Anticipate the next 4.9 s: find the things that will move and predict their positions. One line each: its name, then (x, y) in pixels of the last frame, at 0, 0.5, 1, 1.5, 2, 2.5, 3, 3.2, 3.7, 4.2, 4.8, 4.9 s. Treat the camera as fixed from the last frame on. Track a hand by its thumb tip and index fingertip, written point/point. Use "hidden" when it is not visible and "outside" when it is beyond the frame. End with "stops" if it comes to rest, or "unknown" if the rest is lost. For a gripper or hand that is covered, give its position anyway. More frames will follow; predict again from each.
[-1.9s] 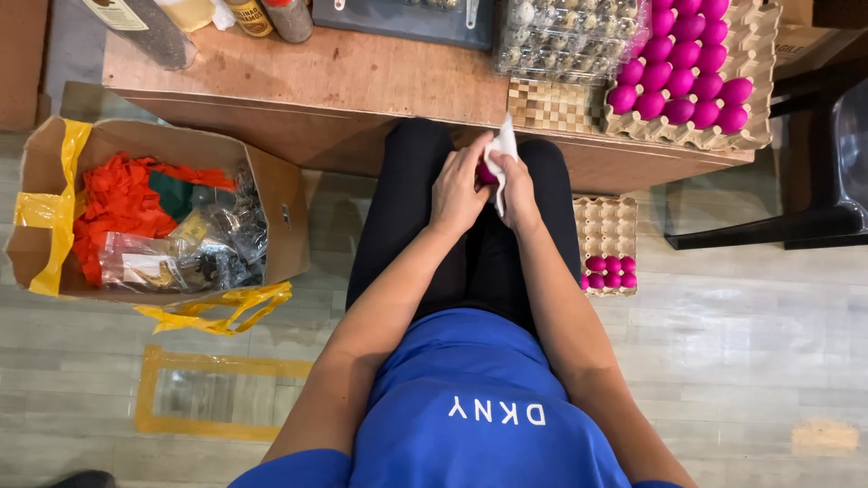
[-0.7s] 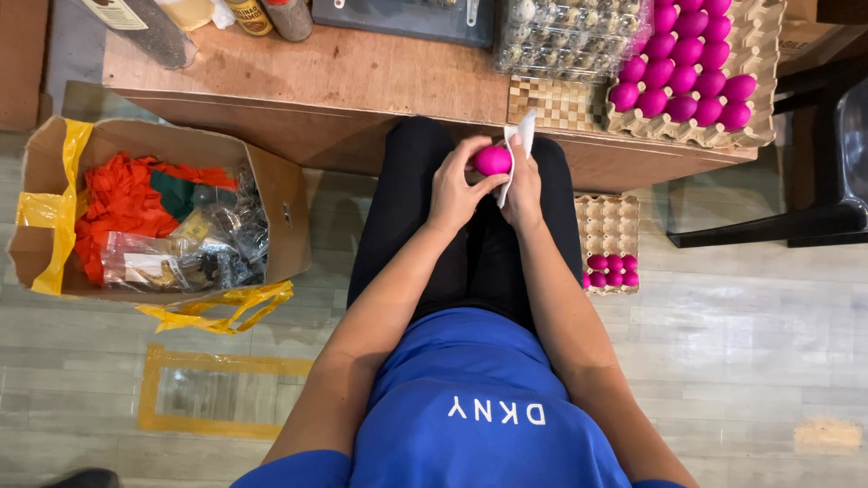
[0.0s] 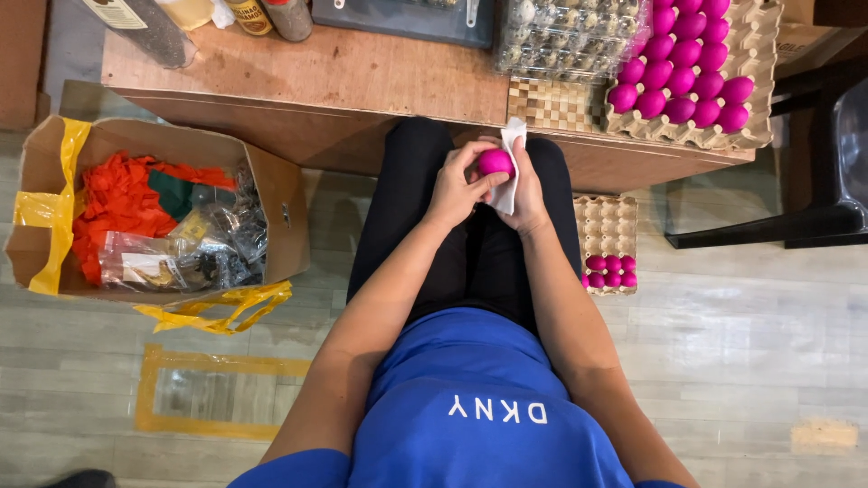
white tissue: (510, 165) (519, 146) (514, 151) (492, 159) (494, 153) (486, 158) (498, 152) (498, 152) (501, 151) (505, 147) (505, 144) (504, 151)
magenta egg: (495, 164) (499, 162) (494, 162) (486, 164) (478, 167) (478, 166) (477, 165) (477, 160) (485, 163) stops
left hand: (505, 173)/(494, 147) (503, 171)/(499, 136) (505, 181)/(496, 136) (485, 180)/(485, 120) (486, 183)/(474, 118) (481, 180)/(470, 117) (481, 181)/(478, 115) (483, 179)/(475, 112) (487, 178)/(485, 112) (490, 174)/(475, 105) (500, 176)/(488, 118) (494, 179)/(495, 127)
right hand: (518, 135)/(477, 135) (519, 135)/(498, 155) (504, 136)/(497, 136) (475, 151)/(473, 140) (476, 147)/(475, 146) (464, 160)/(476, 147) (480, 149)/(504, 132) (486, 139)/(496, 130) (492, 132)/(482, 146) (496, 133)/(487, 145) (500, 127)/(490, 144) (504, 133)/(491, 152)

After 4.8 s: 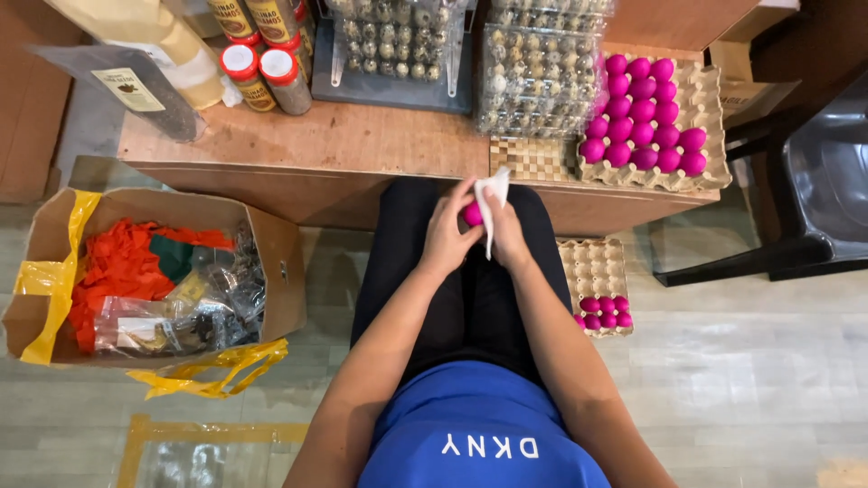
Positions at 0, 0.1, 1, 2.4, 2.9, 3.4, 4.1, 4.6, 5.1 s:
white tissue: (491, 198) (490, 204) (483, 210) hidden hidden (689, 237) (583, 293) (577, 293) (596, 295)
left hand: (488, 227)/(473, 177) (483, 230)/(480, 184) (471, 218)/(471, 186) (494, 223)/(502, 211) (519, 236)/(527, 225) (545, 249)/(551, 244) stops
right hand: (484, 183)/(477, 199) (489, 188)/(478, 206) (462, 210)/(470, 193) unknown

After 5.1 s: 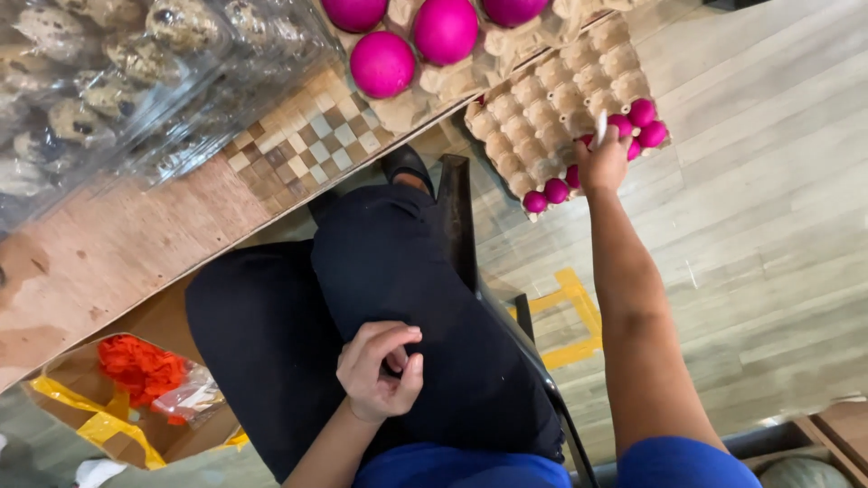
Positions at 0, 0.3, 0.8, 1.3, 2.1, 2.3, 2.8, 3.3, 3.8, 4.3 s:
white tissue: (601, 127) (601, 164) (349, 371) (297, 367) (282, 354) (271, 350) (312, 286) (216, 432) (209, 452) (261, 353)
magenta egg: (585, 142) (572, 162) (323, 409) (260, 375) (238, 387) (233, 394) (242, 396) hidden hidden hidden
left hand: (418, 351)/(416, 333) (418, 361)/(417, 342) (294, 374)/(334, 327) (237, 345)/(275, 332) (277, 357)/(254, 350) (272, 363)/(246, 357) (221, 367)/(239, 348) (247, 302)/(277, 282) (279, 286)/(301, 271) (232, 358)/(267, 304)
right hand: (580, 142)/(601, 131) (582, 152)/(580, 151) (330, 405)/(328, 366) (270, 350)/(259, 349) (279, 361)/(250, 304) (303, 365)/(262, 313) (333, 298)/(319, 270) (215, 437)/(223, 423) (214, 454)/(173, 440) (264, 341)/(251, 333)

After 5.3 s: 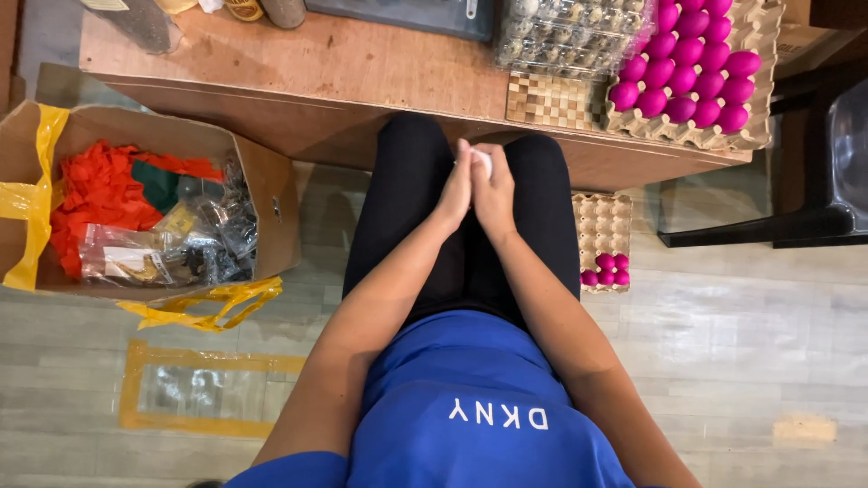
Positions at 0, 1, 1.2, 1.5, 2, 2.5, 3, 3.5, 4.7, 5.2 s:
white tissue: (481, 163) (496, 146) (500, 158) (497, 167) (485, 167) (505, 153) (491, 161) (499, 160) (481, 160) (495, 161)
left hand: (472, 140)/(488, 147) (513, 180)/(502, 149) (512, 184)/(503, 153) (510, 187)/(491, 136) (491, 183)/(472, 115) (507, 184)/(492, 155) (491, 185)/(483, 125) (494, 186)/(484, 126) (481, 185)/(477, 125) (491, 186)/(478, 116)
right hand: (477, 156)/(472, 145) (506, 147)/(494, 162) (506, 145)/(489, 158) (497, 139)/(476, 156) (479, 160)/(470, 139) (508, 142)/(488, 153) (487, 144)/(484, 141) (500, 146)/(490, 145) (463, 160)/(469, 139) (493, 134)/(473, 146)

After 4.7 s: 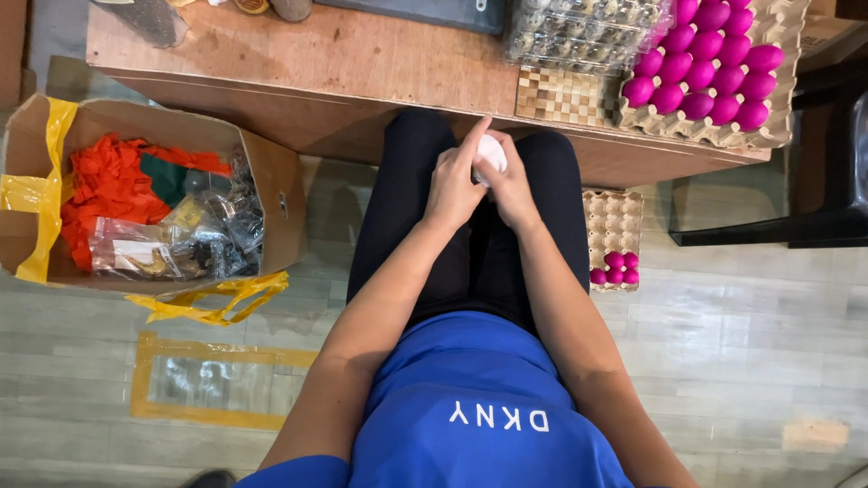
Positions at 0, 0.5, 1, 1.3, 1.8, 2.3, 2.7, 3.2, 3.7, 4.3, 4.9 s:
white tissue: (491, 155) (505, 155) (510, 162) (496, 156) (508, 158) (504, 162) (514, 151) (504, 150) (504, 149) (498, 154) (510, 166)
left hand: (490, 180)/(487, 118) (500, 181)/(489, 109) (507, 173)/(496, 114) (490, 166)/(483, 110) (498, 183)/(506, 124) (495, 183)/(503, 127) (499, 182)/(495, 120) (497, 178)/(492, 113) (489, 182)/(498, 132) (485, 187)/(494, 121) (512, 179)/(496, 118)
right hand: (473, 154)/(479, 133) (503, 128)/(483, 140) (512, 136)/(493, 146) (487, 145)/(481, 140) (508, 136)/(496, 147) (505, 136)/(490, 149) (507, 134)/(488, 138) (484, 141)/(482, 142) (499, 139)/(489, 149) (486, 147)/(478, 143) (515, 132)/(495, 154)

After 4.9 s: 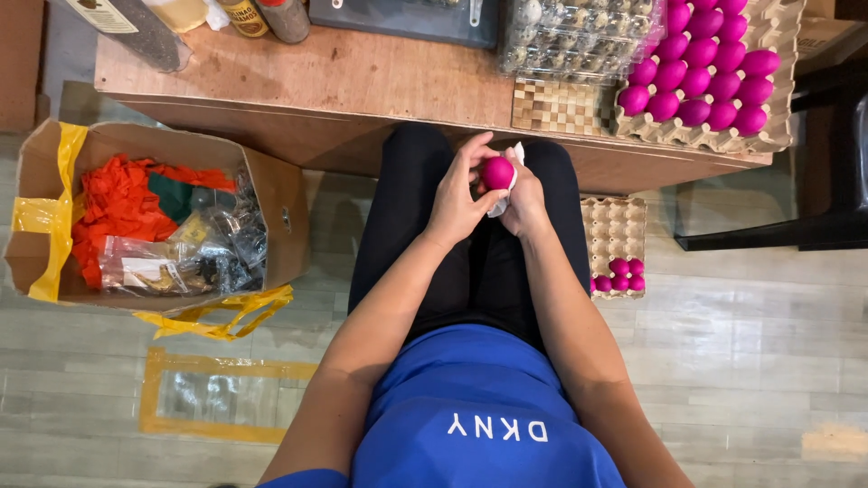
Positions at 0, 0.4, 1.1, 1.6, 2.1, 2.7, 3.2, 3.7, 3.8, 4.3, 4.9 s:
white tissue: (506, 179) (499, 167) (512, 171) (508, 152) (500, 157) (524, 159) (796, 28) (754, 28) (751, 28) (747, 55) (795, 152)
magenta egg: (498, 172) (482, 175) (506, 172) (495, 171) (497, 170) (500, 168) hidden hidden hidden (750, 37) hidden
left hand: (508, 192)/(489, 133) (493, 195)/(486, 128) (509, 191)/(506, 152) (493, 182)/(496, 142) (485, 170)/(492, 130) (515, 138)/(528, 120) (522, 143)/(532, 139) (516, 146)/(525, 142) (516, 146)/(524, 142) (515, 147)/(524, 143) (527, 154)/(534, 149)
right hand: (510, 145)/(491, 168) (478, 156)/(477, 153) (518, 143)/(501, 161) (508, 138)/(484, 144) (484, 158)/(497, 134) (517, 148)/(513, 145) (775, 32)/(807, 16) (741, 35)/(771, 26) (739, 31)/(764, 26) (737, 65)/(768, 62) (803, 143)/(823, 161)

